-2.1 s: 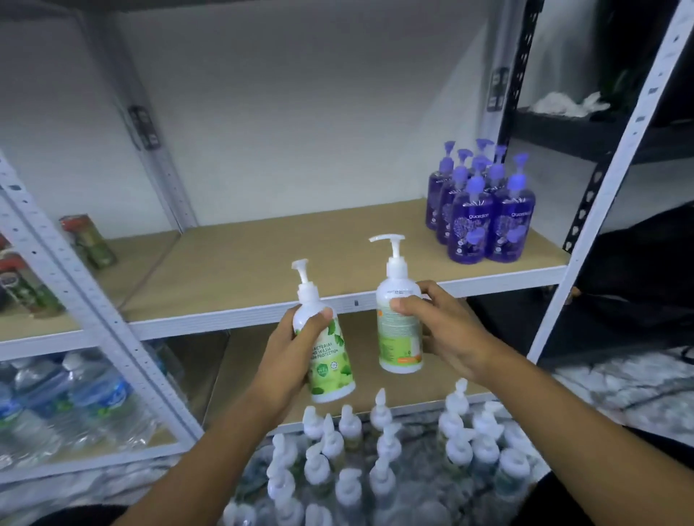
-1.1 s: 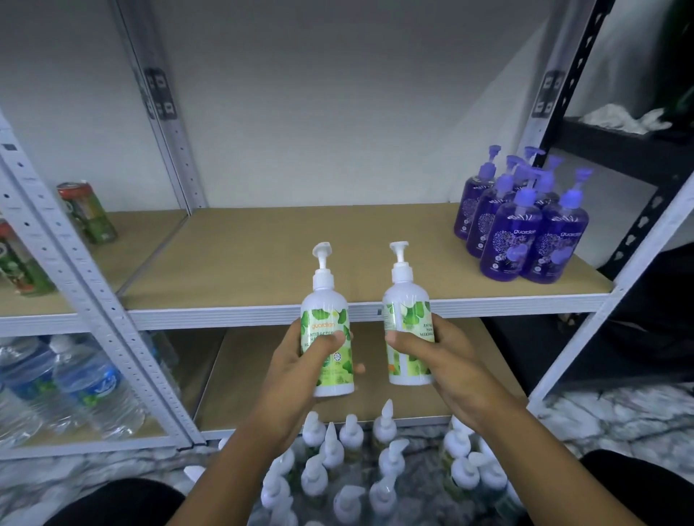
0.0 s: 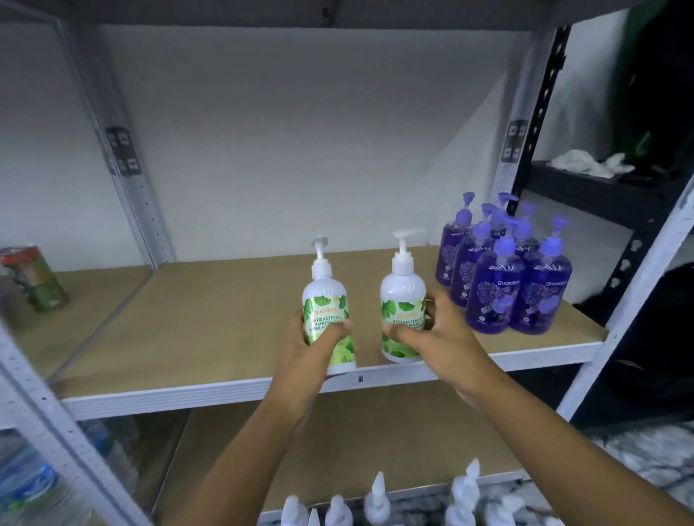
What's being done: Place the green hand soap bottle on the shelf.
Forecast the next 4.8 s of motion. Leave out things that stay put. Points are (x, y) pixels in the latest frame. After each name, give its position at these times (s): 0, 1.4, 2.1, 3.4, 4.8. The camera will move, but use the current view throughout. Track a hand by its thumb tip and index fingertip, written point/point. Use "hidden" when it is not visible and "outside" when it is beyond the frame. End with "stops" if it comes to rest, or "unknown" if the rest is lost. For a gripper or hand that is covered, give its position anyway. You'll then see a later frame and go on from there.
green hand soap bottle: (327, 319) (323, 306) (322, 307) (347, 302) (348, 258)
green hand soap bottle: (402, 311) (383, 270) (377, 257) stops
left hand: (351, 324)/(337, 310) (342, 300)/(332, 299) (339, 303)/(333, 301) (359, 333)/(337, 306) (355, 278)/(338, 265)
right hand: (383, 326)/(408, 289) (373, 294)/(389, 277) (367, 280)/(385, 264) (390, 323)/(398, 308) (388, 321)/(398, 312)

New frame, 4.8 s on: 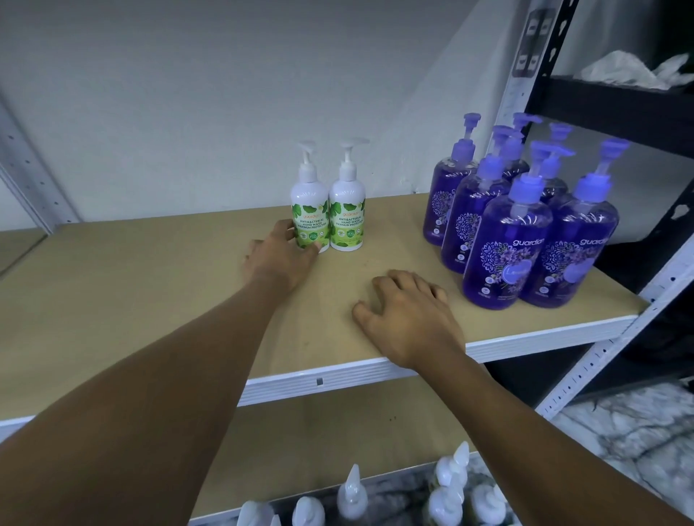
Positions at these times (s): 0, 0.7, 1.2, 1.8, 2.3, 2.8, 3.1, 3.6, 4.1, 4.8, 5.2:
green hand soap bottle: hidden outside outside outside outside outside (375, 497) outside (124, 516) (63, 400) (93, 332)
blue hand soap bottle: hidden outside outside outside outside outside outside outside (263, 494) (199, 409) (175, 320)
left hand: (318, 239)/(295, 221) (327, 321)/(316, 302) outside outside outside outside/(464, 493) (391, 491)/(375, 438) (79, 492)/(129, 472) outside/(103, 466) (75, 390)/(63, 374) (109, 325)/(85, 319)
right hand: (359, 299)/(373, 283) (404, 360)/(401, 342) outside outside outside outside (500, 514)/(499, 475) (254, 514)/(250, 460) (243, 505)/(265, 443) (172, 425)/(228, 350) (161, 337)/(197, 281)

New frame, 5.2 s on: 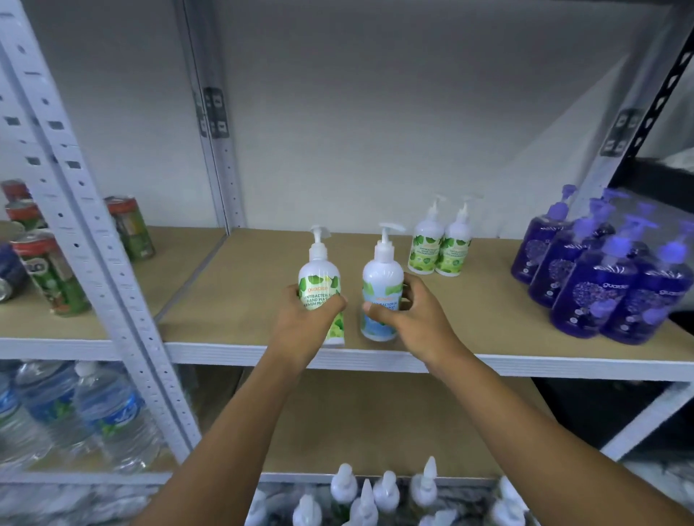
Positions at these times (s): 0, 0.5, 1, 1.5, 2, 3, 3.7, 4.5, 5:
green hand soap bottle: (321, 297) (300, 295) (298, 290) (291, 282) (292, 282) (264, 293) (262, 241) stops
blue hand soap bottle: (382, 296) (370, 293) (358, 273) (338, 249) (335, 240) stops
left hand: (342, 293)/(323, 288) (320, 292)/(302, 290) (318, 287)/(302, 285) (310, 277)/(296, 278) (311, 279)/(296, 280) (284, 328)/(253, 297) (276, 265)/(249, 255) (268, 255)/(250, 248) (284, 287)/(248, 270)
right hand: (366, 307)/(384, 276) (354, 321)/(381, 284) (346, 299)/(367, 278) (329, 273)/(346, 257) (327, 265)/(342, 251) (315, 309)/(329, 292) (314, 309)/(328, 295) (314, 308)/(328, 296) (321, 311)/(335, 303)

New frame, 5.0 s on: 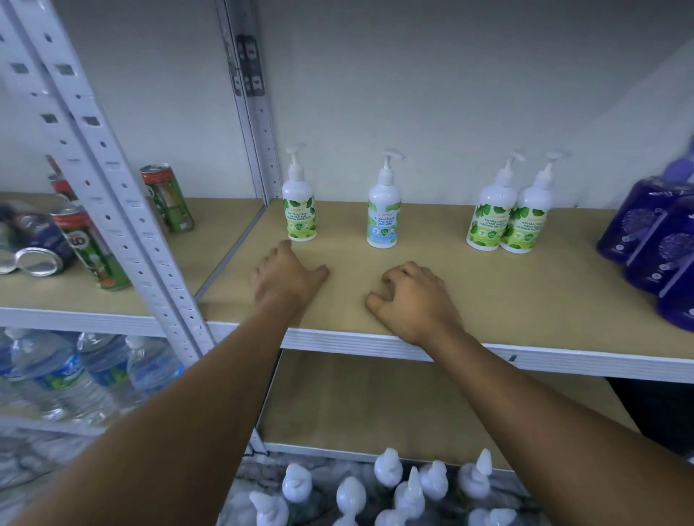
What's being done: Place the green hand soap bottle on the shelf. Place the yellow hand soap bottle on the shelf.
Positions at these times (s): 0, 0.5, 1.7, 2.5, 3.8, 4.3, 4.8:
yellow hand soap bottle: hidden hidden (574, 522) (617, 445) (457, 437) (453, 431) (404, 283)
blue hand soap bottle: hidden hidden outside outside (572, 439) (583, 440) (498, 296)
left hand: (328, 263)/(288, 244) (450, 402)/(423, 371) outside/(558, 524) (647, 473)/(612, 422) (519, 477)/(450, 412) (498, 450)/(460, 407) (443, 298)/(404, 278)
right hand: (370, 292)/(384, 283) (510, 452)/(505, 436) outside outside (548, 455)/(550, 416) (556, 446)/(569, 398) (469, 313)/(488, 276)

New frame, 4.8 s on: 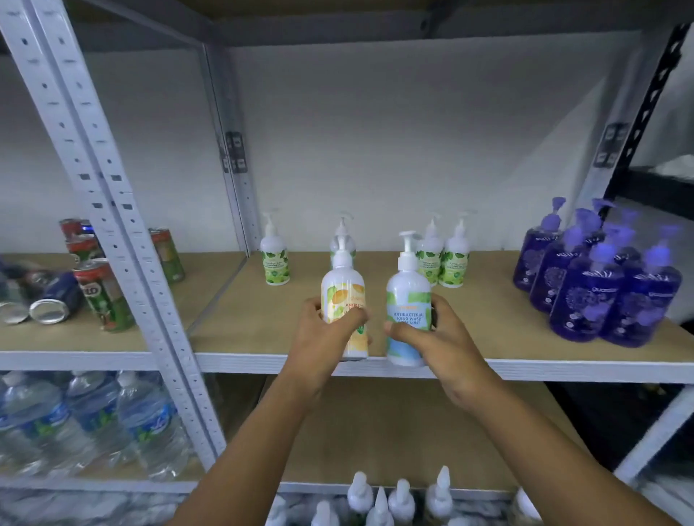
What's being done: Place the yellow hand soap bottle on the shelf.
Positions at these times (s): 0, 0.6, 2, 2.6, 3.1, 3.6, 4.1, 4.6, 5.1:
green hand soap bottle: (274, 258) (274, 258) (274, 258) (274, 258) (275, 255) (306, 281) (401, 281) (431, 274) (433, 272)
yellow hand soap bottle: (344, 308) (308, 298) (298, 300) (239, 297) (231, 294) (252, 292) (310, 288) (324, 291) (325, 291)
blue hand soap bottle: (408, 313) (377, 295) (368, 259) stops
left hand: (368, 316)/(344, 305) (329, 294)/(309, 294) (317, 289)/(301, 298) (258, 290)/(244, 293) (251, 289)/(236, 287) (270, 289)/(259, 288) (327, 289)/(313, 279) (339, 291)/(325, 280) (340, 293)/(326, 281)
right hand: (386, 325)/(401, 300) (359, 316)/(383, 280) (360, 282)/(382, 265) (288, 278)/(300, 270) (261, 267)/(282, 259) (293, 293)/(307, 277) (386, 291)/(402, 278) (419, 284)/(431, 271) (418, 283)/(428, 273)

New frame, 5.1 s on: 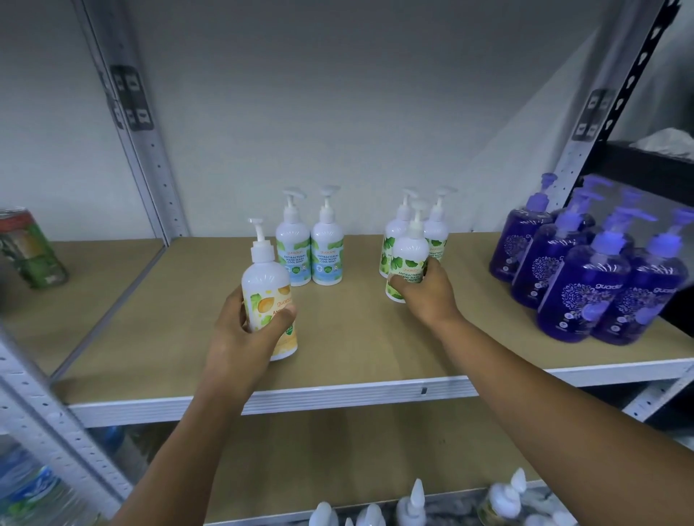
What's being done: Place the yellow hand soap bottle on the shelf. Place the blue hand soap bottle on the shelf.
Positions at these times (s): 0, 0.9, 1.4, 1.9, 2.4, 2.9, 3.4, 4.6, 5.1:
yellow hand soap bottle: (269, 305) (188, 316) (185, 279) (188, 255) (184, 250) (186, 252) (186, 252) hidden hidden
yellow hand soap bottle: (502, 501) hidden hidden hidden hidden hidden hidden (517, 498) (539, 517)
left hand: (291, 305)/(271, 287) (228, 338)/(186, 307) (211, 312)/(183, 297) (197, 282)/(182, 272) (191, 278)/(177, 272) (216, 325)/(184, 313) (426, 466)/(408, 450) outside/(490, 488) outside/(503, 499)
right hand: (390, 280)/(402, 267) (264, 334)/(280, 311) (262, 335)/(280, 311) (262, 334)/(278, 314) (261, 333)/(277, 313) (285, 342)/(294, 341) (489, 499)/(482, 496) outside outside

